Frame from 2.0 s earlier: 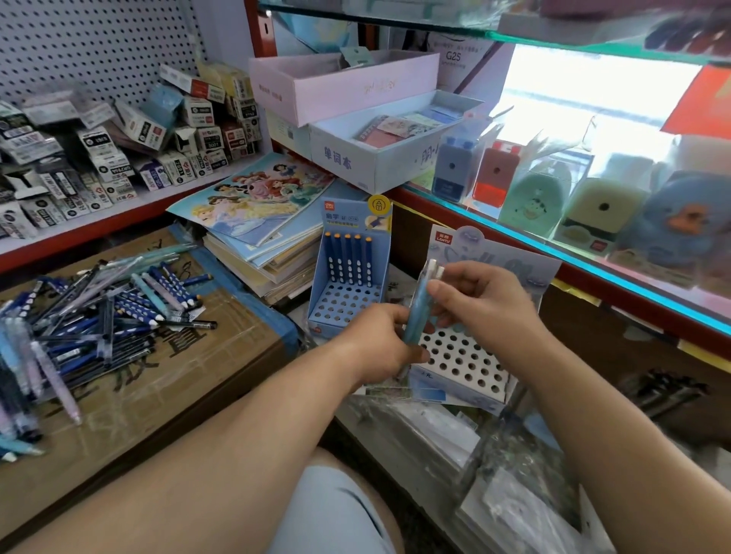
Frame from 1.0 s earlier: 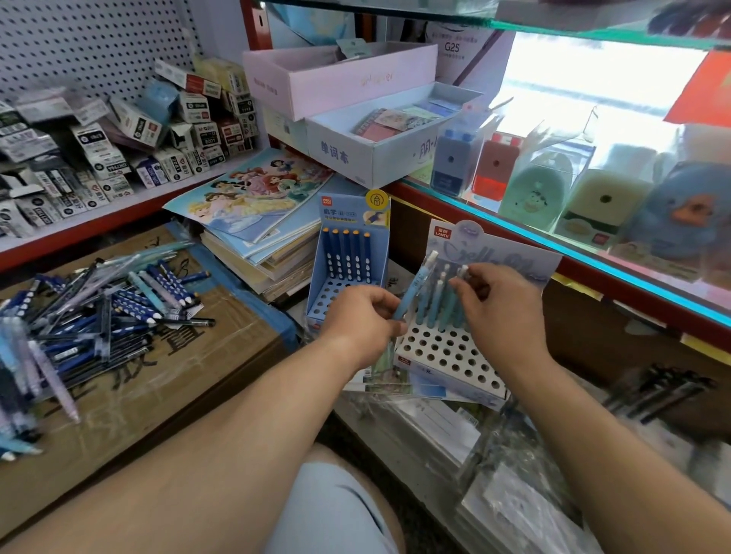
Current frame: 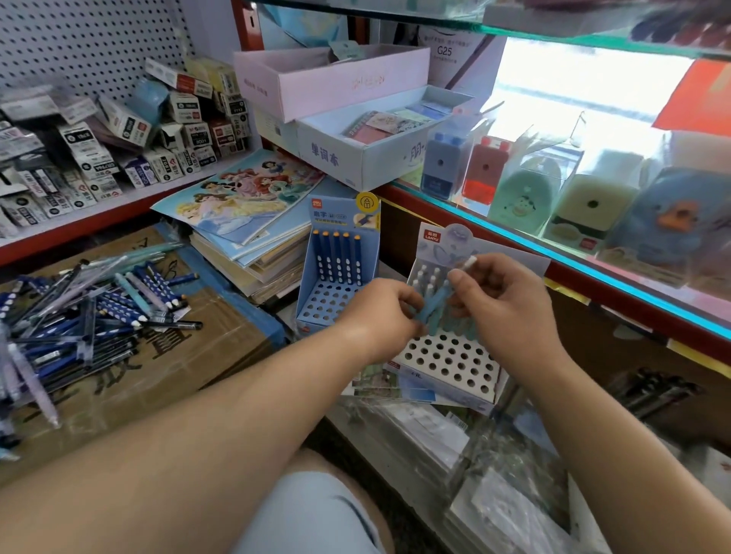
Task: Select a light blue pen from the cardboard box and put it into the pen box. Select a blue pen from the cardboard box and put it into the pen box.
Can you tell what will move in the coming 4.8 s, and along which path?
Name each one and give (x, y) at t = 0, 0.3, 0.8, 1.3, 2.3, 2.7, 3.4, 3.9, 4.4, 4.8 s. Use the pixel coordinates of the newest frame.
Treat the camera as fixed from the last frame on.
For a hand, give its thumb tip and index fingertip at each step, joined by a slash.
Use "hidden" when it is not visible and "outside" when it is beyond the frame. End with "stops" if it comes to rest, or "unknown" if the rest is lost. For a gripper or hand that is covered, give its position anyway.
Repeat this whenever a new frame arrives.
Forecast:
light blue pen: (443, 292) (466, 303) (452, 314) (448, 316) hidden hidden hidden hidden hidden hidden
dark blue pen with white dots: hidden hidden hidden hidden hidden (101, 310) (112, 302) outside outside outside
left hand: (425, 326)/(424, 305) (392, 331)/(386, 308) (390, 349)/(397, 313) (400, 351)/(400, 317) outside outside outside outside/(4, 356) outside/(8, 369) (4, 376)/(11, 373)
right hand: (454, 275)/(454, 274) (472, 291)/(474, 282) (452, 307)/(458, 296) (447, 307)/(457, 305) (56, 386)/(53, 278) (77, 355)/(89, 292) (123, 321)/(136, 327) (32, 344)/(40, 348) (113, 334)/(128, 321) (130, 321)/(136, 312)

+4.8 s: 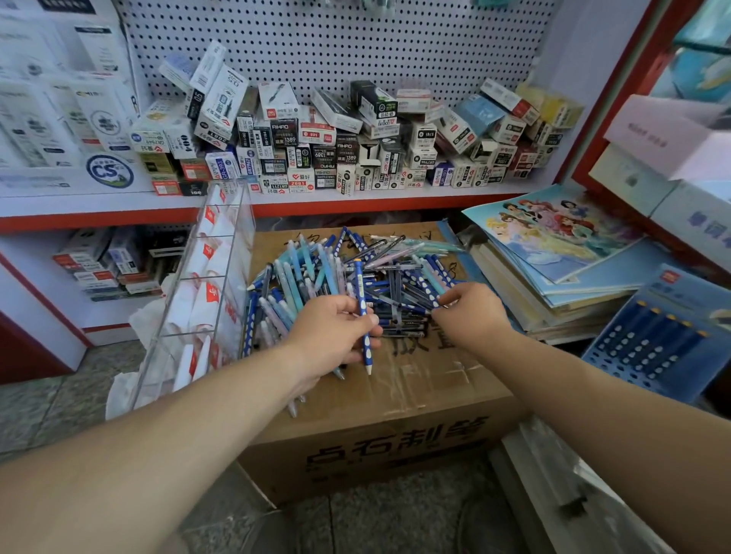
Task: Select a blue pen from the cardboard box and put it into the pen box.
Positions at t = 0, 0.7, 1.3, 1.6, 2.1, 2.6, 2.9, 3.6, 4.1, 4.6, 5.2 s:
dark blue pen with white dots: (363, 318) (352, 316) (357, 317) (367, 317) (379, 309) (373, 315) (371, 318) (366, 303) (367, 308) (374, 310) (407, 307)
dark blue pen with white dots: (425, 288) (359, 312) (363, 312) (373, 314) (384, 308) (380, 312) (377, 315) (373, 300) (373, 302) (381, 307) (414, 303)
dark blue pen with white dots: hidden (450, 285) (442, 277) (445, 281) (394, 304) (392, 314) (390, 318) (382, 300) (384, 302) (391, 305) (428, 305)
dark blue pen with white dots: hidden hidden hidden hidden (440, 274) (442, 282) (440, 282) (388, 295) (389, 299) (395, 305) (430, 302)
dark blue pen with white dots: hidden hidden hidden hidden (461, 282) (461, 282) (461, 282) (461, 282) (459, 283) (457, 285) (537, 277)
left hand: (373, 316)/(375, 315) (365, 318)/(368, 313) (368, 319)/(371, 307) (378, 320)/(380, 310) (391, 306)/(399, 303) (390, 314)/(391, 308) (388, 317)/(390, 310) (380, 297)/(384, 296) (392, 309)/(389, 296) (398, 315)/(395, 301) (433, 313)/(431, 300)
right hand: (436, 308)/(439, 301) (386, 330)/(389, 329) (447, 284)/(460, 294) (453, 287)/(460, 284) (395, 326)/(399, 321) (455, 291)/(462, 292) (446, 300)/(458, 302) (409, 320)/(403, 326) (420, 305)/(416, 308) (468, 286)/(466, 284) (547, 251)/(555, 251)

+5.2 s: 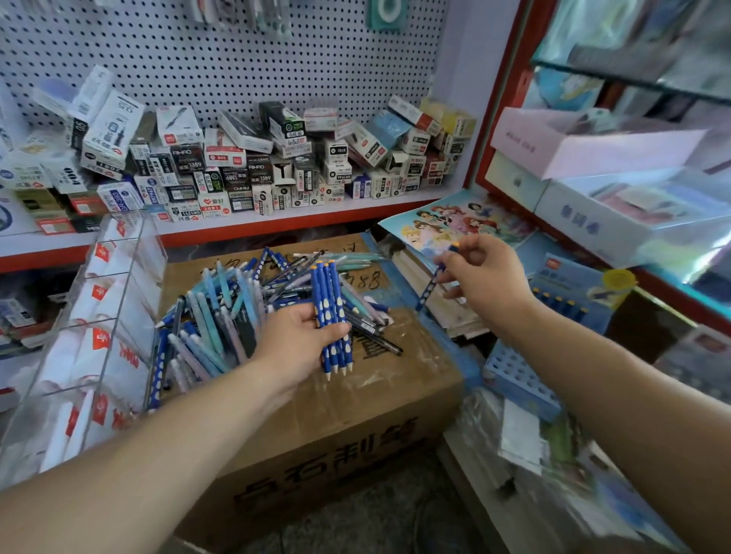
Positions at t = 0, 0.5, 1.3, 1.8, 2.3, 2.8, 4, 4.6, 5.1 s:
dark blue pen with white dots: (321, 323) (441, 349) (459, 357) (459, 359) (462, 359) (449, 352) stops
dark blue pen with white dots: (328, 319) (449, 347) (467, 355) (467, 356) (470, 356) (457, 349) stops
dark blue pen with white dots: (336, 320) (455, 350) (472, 359) (472, 360) (476, 361) (462, 354) (460, 356) (466, 355) (540, 305)
dark blue pen with white dots: (342, 316) (465, 351) (482, 358) (483, 359) (490, 360) (546, 314) (521, 318) hidden hidden
dark blue pen with white dots: (435, 280) (580, 313) (588, 334) (592, 335) (604, 329) (604, 329) (604, 329) (604, 329) hidden
left hand: (347, 326)/(345, 314) (462, 366)/(463, 351) (481, 374)/(483, 356) (481, 376)/(484, 358) (482, 376)/(486, 357) (469, 365)/(470, 350) (465, 369)/(465, 354) stops
right hand: (445, 253)/(451, 253) (588, 283)/(587, 289) (597, 315)/(596, 322) (601, 310)/(601, 305) (505, 320)/(500, 312) (554, 293)/(555, 295) (525, 305)/(532, 296) (472, 318)/(476, 315) (552, 288)/(564, 289)

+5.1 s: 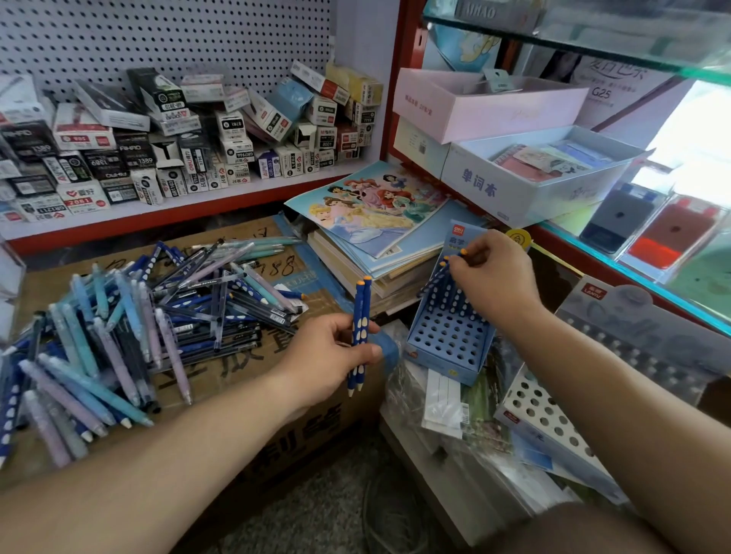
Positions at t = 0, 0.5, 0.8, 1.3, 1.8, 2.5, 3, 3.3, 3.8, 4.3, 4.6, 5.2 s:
dark blue pen with white dots: (356, 337) (359, 341) (359, 341) (358, 345) (358, 345) (360, 346) (360, 329) (353, 343) (352, 343) (354, 345) (359, 342) (449, 271)
dark blue pen with white dots: (364, 332) (367, 337) (367, 337) (367, 340) (368, 341) (369, 341) (404, 302) (472, 280) (469, 292) (460, 291) stops
dark blue pen with white dots: (442, 273) (463, 278) (462, 286) (448, 285) stops
left hand: (376, 350)/(377, 330) (379, 352)/(380, 334) (378, 352)/(381, 335) (379, 355)/(381, 338) (380, 355)/(382, 339) (380, 356)/(382, 338) (382, 344)/(384, 326) (379, 357)/(377, 339) (376, 359)/(375, 340) (376, 361)/(376, 342) (383, 358)/(383, 335) (402, 326)/(393, 308)
right hand: (453, 254)/(463, 255) (475, 261)/(482, 256) (471, 270)/(477, 266) (453, 265)/(457, 260) (449, 261)/(453, 252) (442, 259)/(455, 244) (408, 276)/(410, 276) (476, 257)/(481, 258) (473, 277)/(475, 274) (464, 278)/(467, 275) (460, 279)/(474, 275) (458, 248)/(460, 250)

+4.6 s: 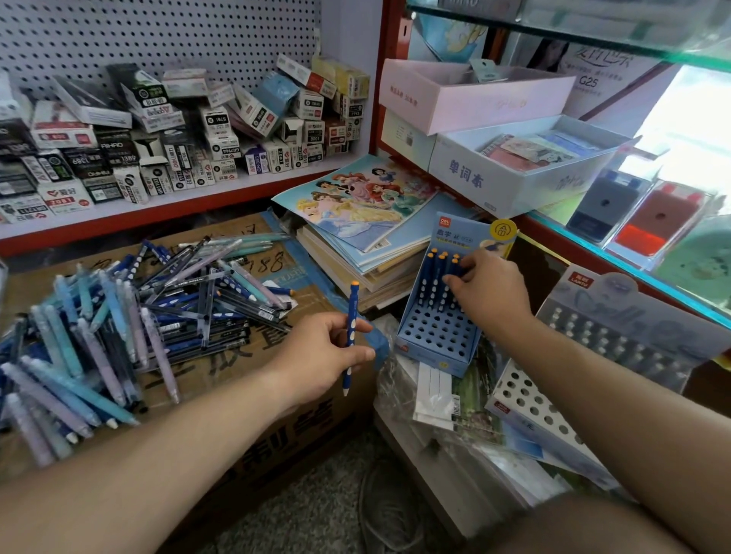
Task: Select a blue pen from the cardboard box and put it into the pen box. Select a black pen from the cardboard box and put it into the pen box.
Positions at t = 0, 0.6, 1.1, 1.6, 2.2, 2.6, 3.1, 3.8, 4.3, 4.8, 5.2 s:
dark blue pen with white dots: (349, 337) (437, 264) (465, 280) (456, 287) (447, 284) (458, 284) stops
black pen with clear barrel: hidden hidden hidden hidden hidden hidden (239, 306) (246, 310) (155, 339) (129, 364) (138, 347)
black pen with clear barrel: hidden hidden (270, 325) (270, 325) (270, 325) (270, 325) (270, 325) (270, 325) (270, 325) (260, 325) (239, 307)
left hand: (371, 352)/(371, 329) (390, 319)/(381, 302) (423, 332)/(407, 290) (425, 336)/(413, 299) (416, 327)/(396, 283) (268, 341)/(227, 247) (104, 366)/(19, 307) (100, 378)/(72, 333) (156, 351)/(169, 316) (139, 352)/(152, 348) (151, 350)/(156, 324)
right hand: (449, 271)/(463, 267) (445, 239)/(446, 242) (474, 259)/(478, 260) (460, 271)/(468, 268) (437, 266)/(456, 250) (294, 345)/(297, 262) (239, 346)/(243, 289) (266, 312)/(262, 307) (168, 307)/(165, 291) (274, 344)/(286, 332) (247, 296)/(258, 294)

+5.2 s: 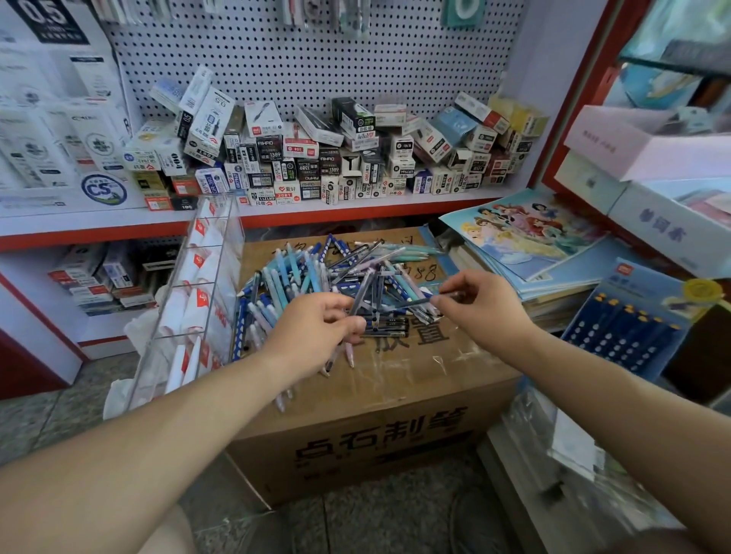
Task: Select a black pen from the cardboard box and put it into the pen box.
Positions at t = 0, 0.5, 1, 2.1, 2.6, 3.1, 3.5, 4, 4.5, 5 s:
black pen with clear barrel: (351, 314) (371, 338) (346, 335) (347, 338) (333, 337) (335, 339) (346, 334) (349, 337) (339, 335) (361, 335)
black pen with clear barrel: (418, 303) (382, 338) (353, 330) (353, 338) (341, 334) (342, 336) (351, 330) (356, 334) (346, 333) (368, 331)
black pen with clear barrel: hidden hidden (404, 301) (360, 335) (345, 336) (347, 338) (358, 331) (362, 335) (350, 335) (373, 333)
black pen with clear barrel: hidden hidden hidden (380, 333) (379, 334) (386, 320) (386, 334) (367, 336) (357, 334) (379, 336)
black pen with clear barrel: hidden hidden hidden hidden hidden (382, 328) (382, 328) (382, 328) (381, 336) (430, 313)
left hand: (361, 319)/(363, 300) (374, 335)/(379, 337) (349, 320)/(352, 326) (361, 339)/(365, 329) (351, 337)/(333, 316) (353, 340)/(342, 321) (365, 334)/(355, 318) (365, 345)/(372, 327) (357, 340)/(358, 327) (382, 341)/(385, 330)
right hand: (432, 295)/(440, 296) (377, 296)/(386, 303) (410, 317)/(423, 309) (366, 288)/(373, 293) (398, 340)/(397, 326) (421, 304)/(426, 310) (396, 277)/(402, 285) (391, 280)/(393, 291) (395, 337)/(399, 330) (450, 293)/(453, 297)

